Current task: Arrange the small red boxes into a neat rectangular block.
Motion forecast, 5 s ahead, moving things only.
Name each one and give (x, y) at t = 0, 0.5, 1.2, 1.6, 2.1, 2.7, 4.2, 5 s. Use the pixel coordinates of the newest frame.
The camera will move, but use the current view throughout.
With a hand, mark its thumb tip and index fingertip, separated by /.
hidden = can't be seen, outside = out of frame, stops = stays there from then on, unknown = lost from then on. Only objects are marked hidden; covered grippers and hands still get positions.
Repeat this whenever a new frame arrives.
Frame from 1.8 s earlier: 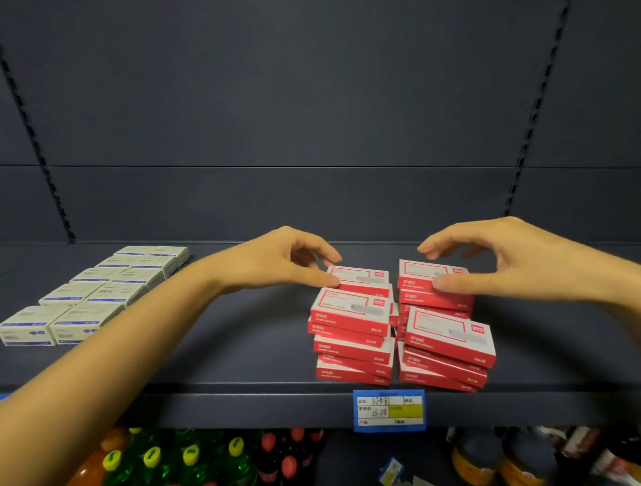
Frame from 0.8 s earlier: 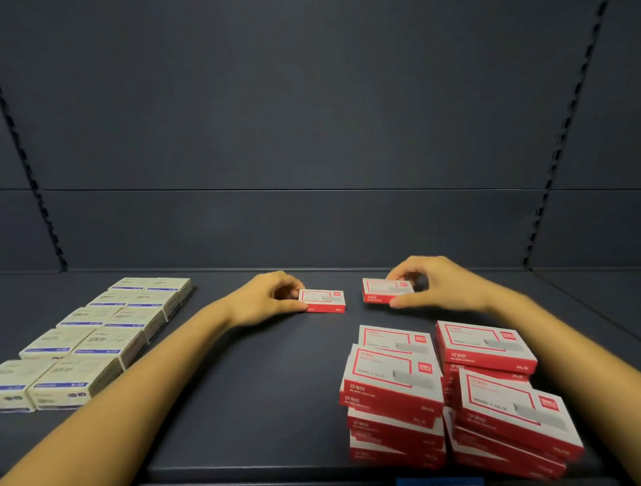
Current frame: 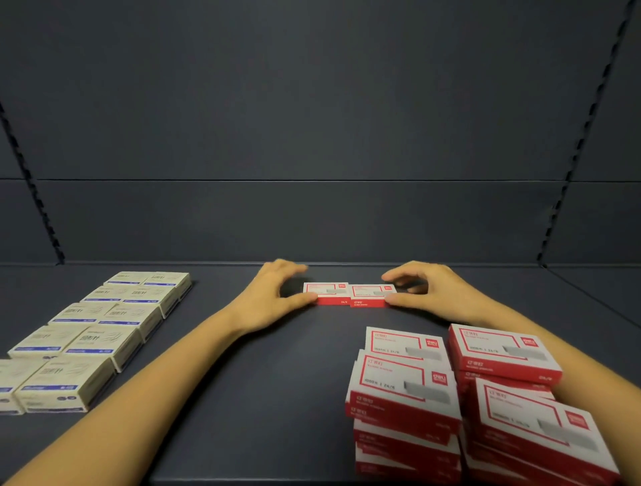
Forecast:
small red staple box: (405, 386) (404, 389) (334, 272) (326, 286) (326, 285) (327, 295) stops
small red staple box: (504, 352) (504, 352) (481, 304) (387, 277) (375, 286) stops
small red staple box: (399, 423) (399, 423) (399, 423) (399, 423) (399, 423) (401, 407) (323, 316) (330, 360)
small red staple box: (406, 346) (406, 346) (406, 346) (406, 346) (406, 346) (406, 346) (383, 320) (388, 356)
left hand: (315, 294)/(312, 267) (373, 407)/(383, 359) (320, 277)/(319, 264) (314, 292)/(317, 277) (314, 292)/(317, 278) (366, 394)/(367, 353) (313, 320)/(306, 300) (350, 342)/(348, 320)
right hand: (386, 296)/(379, 278) (540, 342)/(483, 312) (518, 326)/(482, 296) (399, 286)/(391, 268) (383, 293)/(377, 274) (469, 323)/(439, 301) (394, 323)/(387, 300) (440, 297)/(427, 295)

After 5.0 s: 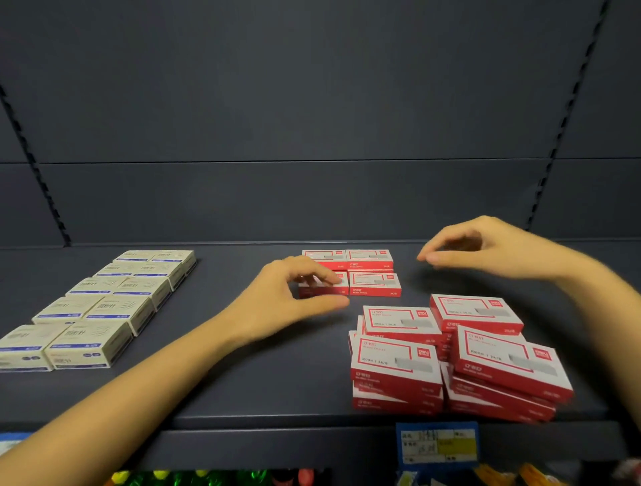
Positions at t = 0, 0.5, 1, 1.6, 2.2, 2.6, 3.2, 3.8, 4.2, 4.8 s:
small red staple box: (402, 323) (401, 322) (359, 294) (326, 276) stops
small red staple box: (476, 312) (475, 312) (457, 292) (386, 272) (376, 276) stops
small red staple box: (397, 363) (397, 363) (397, 363) (397, 363) (397, 363) (397, 367) (303, 305) (326, 305) (326, 304) (323, 324)
small red staple box: hidden hidden (392, 329) (392, 329) (392, 329) (392, 329) (392, 332) (384, 303) (383, 304) (382, 322)
small red staple box: (397, 392) (397, 392) (397, 392) (397, 392) (397, 392) (397, 392) (397, 392) (397, 392) (397, 392) (386, 374)
left hand: (347, 299)/(345, 283) (382, 327)/(384, 314) (342, 301)/(341, 286) (313, 282)/(307, 268) (334, 278)/(329, 275) (372, 381)/(368, 343) (287, 316)/(286, 297) (316, 314)/(315, 298) (316, 309)/(304, 287) (365, 383)/(363, 347)
right hand: (428, 260)/(417, 260) (511, 332)/(477, 300) (493, 308)/(464, 284) (399, 278)/(394, 260) (403, 271)/(399, 260) (421, 321)/(405, 310) (395, 345)/(396, 327) (384, 305)/(383, 284) (384, 298)/(380, 279) (396, 343)/(381, 322)

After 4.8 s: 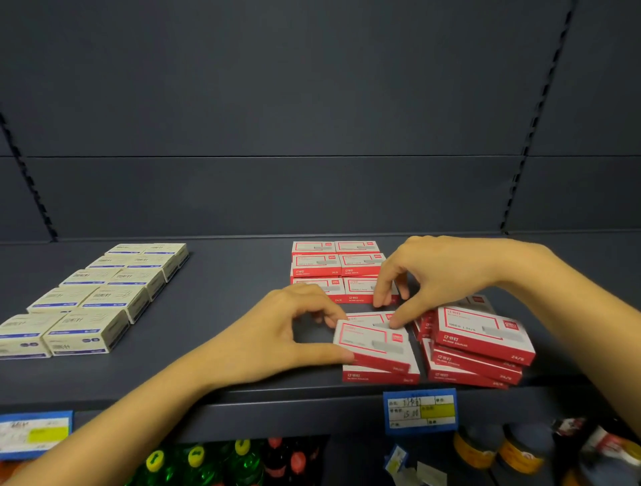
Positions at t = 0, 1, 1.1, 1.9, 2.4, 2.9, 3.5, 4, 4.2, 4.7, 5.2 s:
small red staple box: (373, 344) (313, 282) (315, 283) (321, 282) stops
small red staple box: (373, 319) (371, 277) (370, 279) stops
small red staple box: (381, 375) (381, 375) (381, 375) (374, 362) (320, 324) (313, 316) (314, 315) (302, 314) stops
small red staple box: (484, 334) (484, 334) (484, 334) (484, 334) (484, 331) (397, 305) (385, 319) stops
small red staple box: (477, 363) (477, 363) (477, 363) (477, 363) (477, 363) (477, 363) (477, 363) (477, 363) (477, 363) (476, 330) (319, 299)
small red staple box: (471, 302) (471, 302) (471, 302) (471, 302) (471, 302) (471, 302) (471, 302) (471, 302) (467, 304) (489, 284) (421, 282)
left hand: (354, 356)/(352, 325) (303, 290)/(303, 276) (304, 291)/(305, 276) (363, 376)/(360, 340) (306, 340)/(309, 306) (300, 329)/(293, 304) (304, 327)/(293, 295) (396, 333)/(388, 302) (449, 350)/(441, 305) (452, 335)/(441, 303) (305, 310)/(301, 286)
right hand: (382, 321)/(368, 305) (378, 283)/(375, 264) (378, 285)/(374, 266) (512, 306)/(457, 277) (523, 367)/(478, 312) (409, 318)/(395, 286) (407, 293)/(391, 271) (489, 323)/(453, 303) (496, 319)/(457, 300) (515, 298)/(476, 277) (441, 295)/(409, 269)

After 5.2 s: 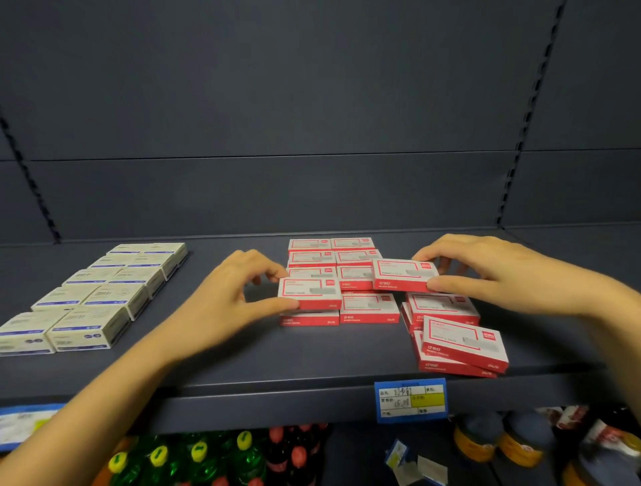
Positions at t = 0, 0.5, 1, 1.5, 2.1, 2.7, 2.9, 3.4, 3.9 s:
small red staple box: (406, 274) (370, 296) stops
small red staple box: (465, 342) (465, 342) (465, 342) (467, 342) (352, 318) (312, 341) (312, 340) (314, 337) (325, 353)
small red staple box: (443, 307) (443, 307) (443, 307) (482, 279) (437, 286) (379, 325) (378, 328) (379, 335) (379, 335)
left hand: (298, 305)/(295, 282) (296, 308)/(297, 287) (345, 309)/(344, 285) (442, 352)/(441, 306) (342, 347)/(332, 299) (296, 363)/(291, 329) (300, 362)/(286, 331) (306, 347)/(289, 329) (403, 346)/(386, 317)
right hand: (429, 287)/(400, 263) (384, 301)/(366, 272) (468, 317)/(436, 293) (509, 296)/(473, 274) (464, 305)/(427, 275) (399, 340)/(371, 301) (398, 345)/(378, 312) (417, 315)/(400, 297) (457, 328)/(433, 306)

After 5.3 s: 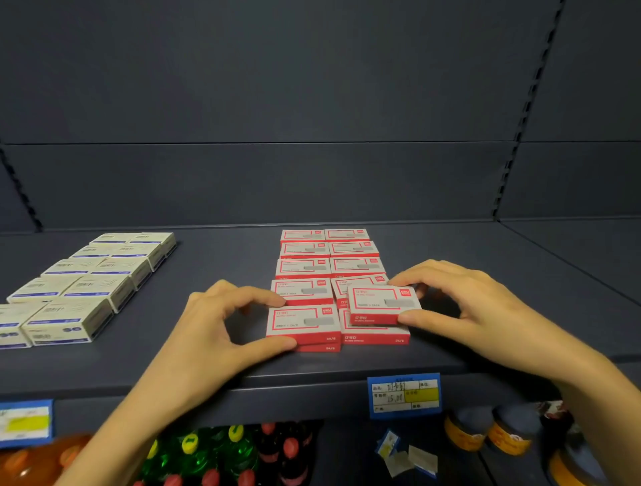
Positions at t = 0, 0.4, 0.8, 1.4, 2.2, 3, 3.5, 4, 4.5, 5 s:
small red staple box: (375, 335) (375, 335) (375, 335) (375, 337) (378, 340) (381, 341) (378, 339) (376, 337) (369, 337) (359, 338)
small red staple box: (384, 304) (374, 314) (374, 315) (376, 313) (376, 315) (379, 316) (378, 313) (375, 312) stops
left hand: (296, 355)/(295, 308) (312, 354)/(295, 302) (328, 357)/(300, 255) (292, 257)/(321, 264) (271, 203)/(280, 222) (284, 207)/(311, 238) (280, 215)/(300, 236) (298, 234)/(327, 260) (316, 333)/(286, 244) (316, 311)/(300, 250)
right hand: (406, 317)/(380, 279) (392, 328)/(375, 298) (372, 347)/(356, 257) (387, 263)/(355, 268) (383, 191)/(377, 210) (365, 204)/(343, 231) (375, 209)/(357, 230) (378, 234)/(351, 254) unknown

